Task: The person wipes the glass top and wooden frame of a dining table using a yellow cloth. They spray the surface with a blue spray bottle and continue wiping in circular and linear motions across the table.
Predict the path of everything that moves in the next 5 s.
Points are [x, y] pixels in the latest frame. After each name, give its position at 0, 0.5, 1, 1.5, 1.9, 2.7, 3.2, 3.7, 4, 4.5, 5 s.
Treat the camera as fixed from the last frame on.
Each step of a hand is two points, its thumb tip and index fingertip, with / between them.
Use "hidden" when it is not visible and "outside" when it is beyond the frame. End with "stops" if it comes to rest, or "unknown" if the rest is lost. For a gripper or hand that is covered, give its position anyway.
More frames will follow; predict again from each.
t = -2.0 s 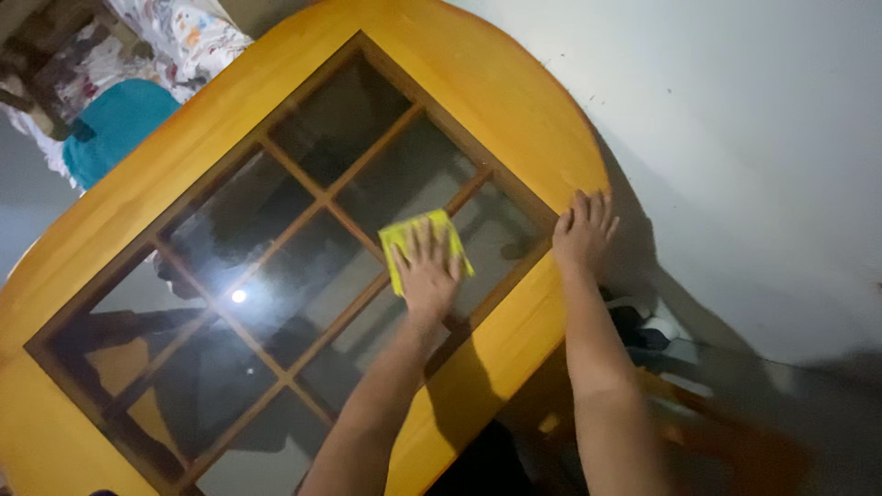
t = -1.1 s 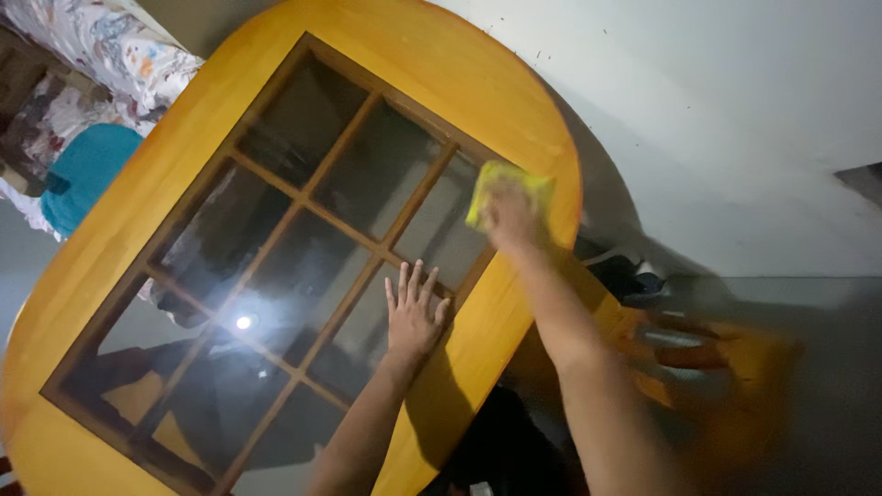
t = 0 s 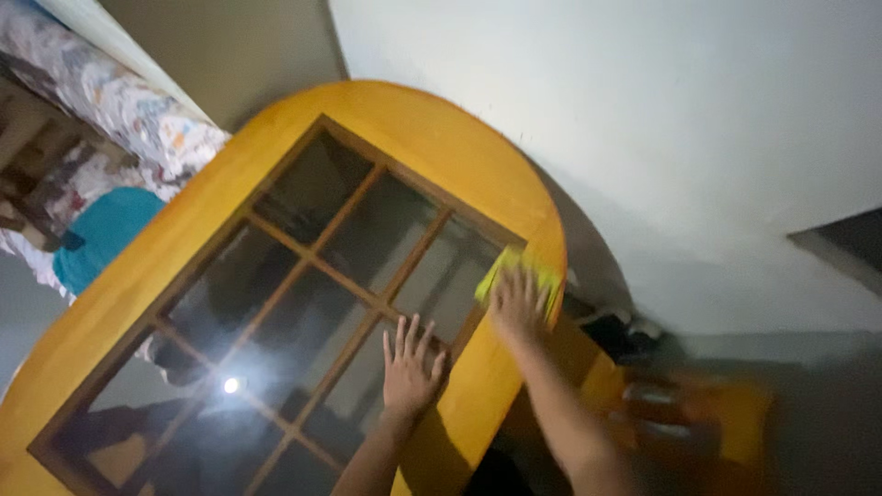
yellow cloth: [520, 284] [541, 241] [539, 250] [476, 362] [497, 325] [521, 259] [461, 331] [441, 325] [481, 361] [412, 408] [416, 359]
left hand: [443, 354]/[430, 323] [445, 348]/[431, 318] [443, 357]/[428, 324] [417, 407]/[416, 367] [409, 405]/[409, 371] [424, 392]/[411, 357] [420, 395]/[412, 359] [399, 415]/[395, 376] [385, 426]/[378, 389] [379, 430]/[374, 397] [376, 433]/[367, 397]
right hand: [494, 289]/[507, 265] [515, 245]/[527, 220] [516, 252]/[528, 227] [449, 377]/[456, 347] [468, 336]/[474, 307] [492, 263]/[509, 236] [447, 357]/[446, 326] [420, 343]/[422, 310] [456, 376]/[467, 341] [388, 437]/[390, 400] [389, 378]/[401, 343]

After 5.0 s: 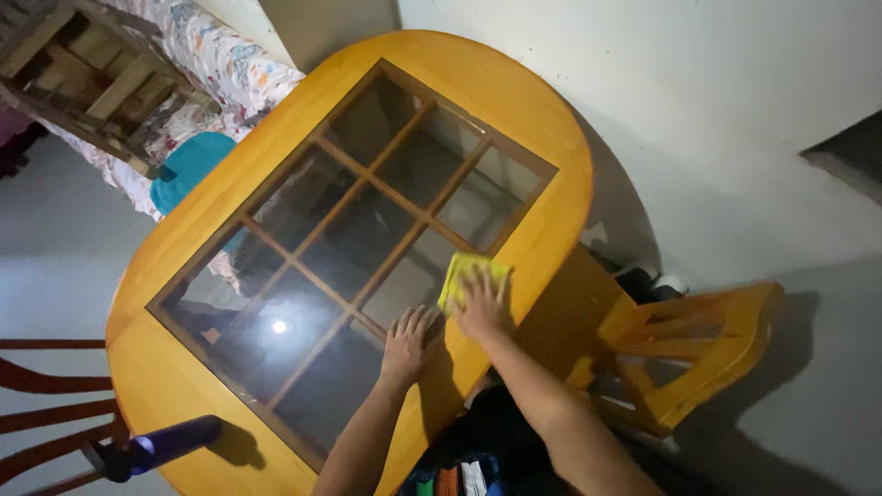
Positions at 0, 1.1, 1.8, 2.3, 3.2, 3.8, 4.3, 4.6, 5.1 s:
yellow cloth: [474, 284] [474, 243] [462, 264] [488, 202] [467, 233] [468, 196] [445, 207] [427, 243] [412, 235]
left hand: [437, 340]/[430, 311] [445, 323]/[429, 300] [428, 304]/[414, 281] [424, 309]/[409, 283] [424, 299]/[408, 271] [424, 301]/[408, 269] [409, 298]/[395, 268] [399, 282]/[385, 259] [402, 284]/[387, 261]
right hand: [450, 297]/[461, 270] [463, 263]/[459, 241] [443, 293]/[434, 270] [457, 214]/[458, 192] [442, 250]/[443, 230] [445, 212]/[446, 189] [416, 223]/[418, 199] [410, 269]/[401, 250] [396, 259]/[389, 245]

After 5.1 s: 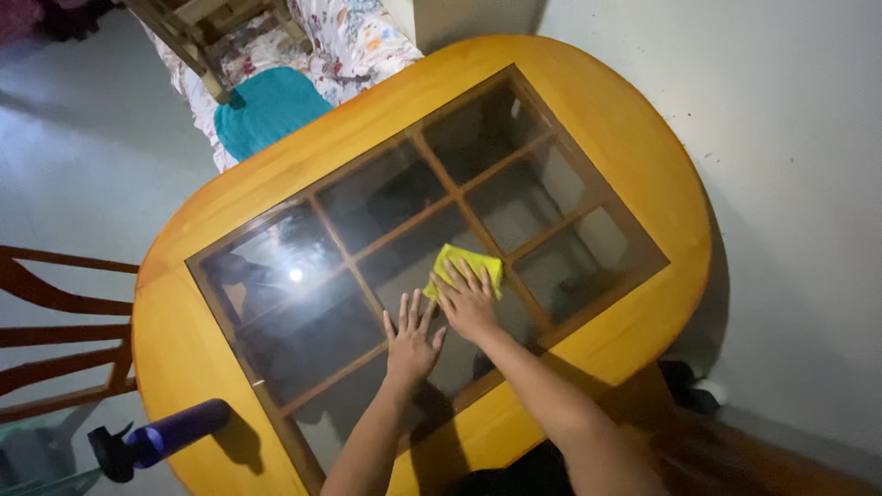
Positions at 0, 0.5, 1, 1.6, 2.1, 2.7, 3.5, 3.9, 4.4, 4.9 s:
yellow cloth: [464, 276] [494, 222] [565, 190] [581, 173] [560, 220] [529, 213] [558, 160] [513, 161] [517, 122] [528, 86]
left hand: [443, 331]/[432, 300] [463, 299]/[443, 268] [465, 291]/[446, 259] [466, 290]/[446, 258] [462, 270]/[444, 241] [463, 266]/[444, 237] [466, 260]/[451, 234] stops
right hand: [441, 298]/[436, 278] [470, 235]/[470, 211] [531, 194]/[542, 171] [549, 174]/[558, 153] [536, 239]/[542, 219] [511, 231]/[507, 213] [531, 175]/[543, 144] [491, 180]/[493, 151] [494, 137]/[501, 114] [498, 91]/[510, 65]

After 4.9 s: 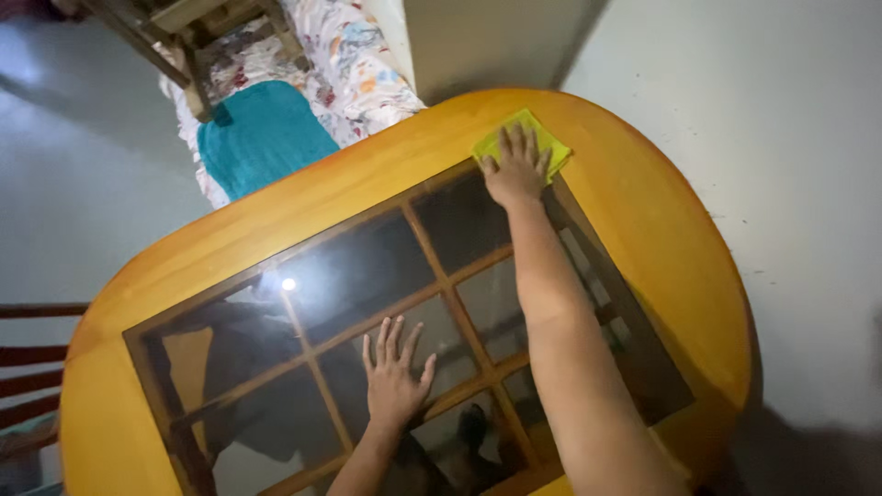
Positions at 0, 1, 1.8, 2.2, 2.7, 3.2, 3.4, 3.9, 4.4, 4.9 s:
yellow cloth: [522, 150] [431, 261] [490, 280] [457, 307] [466, 337] [460, 323] [429, 362] [425, 329] [457, 313] [453, 308]
left hand: [431, 356]/[418, 325] [431, 352]/[416, 322] [428, 351]/[414, 321] [420, 350]/[407, 321] [399, 399]/[385, 362] [389, 403]/[375, 365] stops
right hand: [487, 154]/[504, 123] [407, 290]/[396, 261] [461, 299]/[458, 267] [425, 326]/[423, 295] [434, 343]/[442, 312] [427, 326]/[439, 294] [399, 380]/[399, 348] [395, 346]/[398, 311] [423, 323]/[429, 289] [423, 329]/[420, 296]

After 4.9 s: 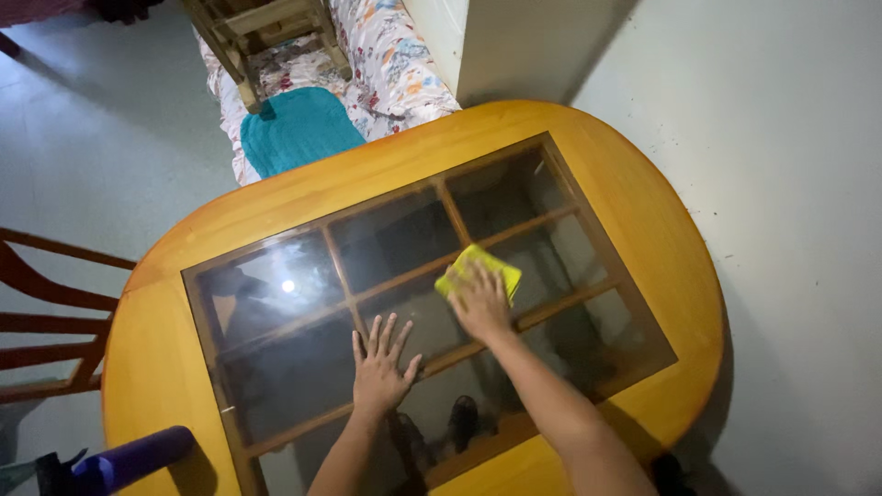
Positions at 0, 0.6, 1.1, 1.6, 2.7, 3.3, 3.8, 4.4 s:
yellow cloth: [478, 278] [466, 288] [430, 275] [455, 213] [456, 190] [407, 232] [349, 240] [389, 276]
left hand: [418, 356]/[408, 321] [424, 348]/[408, 317] [422, 348]/[407, 315] [420, 346]/[406, 314] [419, 346]/[405, 313] [419, 346]/[405, 314] [376, 353]/[360, 327] [367, 356]/[351, 327]
right hand: [450, 294]/[449, 266] [444, 311]/[443, 276] [406, 300]/[400, 271] [423, 218]/[431, 191] [426, 197]/[434, 171] [384, 258]/[385, 237] [324, 261]/[319, 231] [364, 297]/[362, 272]

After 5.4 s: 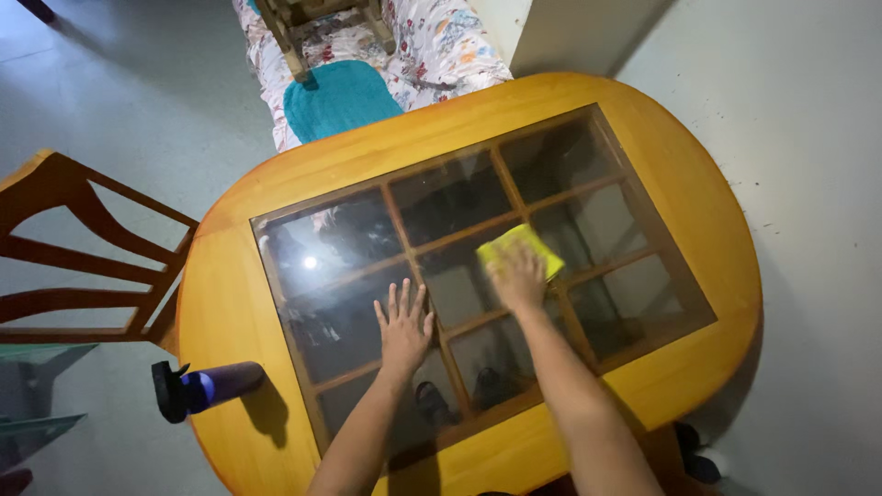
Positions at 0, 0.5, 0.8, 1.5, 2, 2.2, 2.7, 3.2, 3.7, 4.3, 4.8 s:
yellow cloth: [520, 258] [462, 296] [531, 280] [542, 314] [528, 353] [551, 329] [512, 380] [489, 368] [539, 362] [549, 383] [530, 414]
left hand: [430, 316]/[421, 286] [431, 340]/[428, 310] [438, 367]/[438, 333] [442, 396]/[442, 356] [447, 402]/[446, 360] [440, 400]/[445, 362] [438, 405]/[440, 362] [429, 409]/[435, 369] [422, 413]/[431, 370] [426, 410]/[431, 366] [432, 407]/[437, 369]
right hand: [491, 267]/[498, 241] [437, 317]/[436, 291] [498, 287]/[507, 261] [509, 325]/[515, 295] [503, 377]/[500, 345] [519, 341]/[526, 310] [484, 400]/[487, 367] [458, 379]/[465, 347] [506, 355]/[524, 331] [517, 372]/[538, 348] [496, 414]/[508, 387]

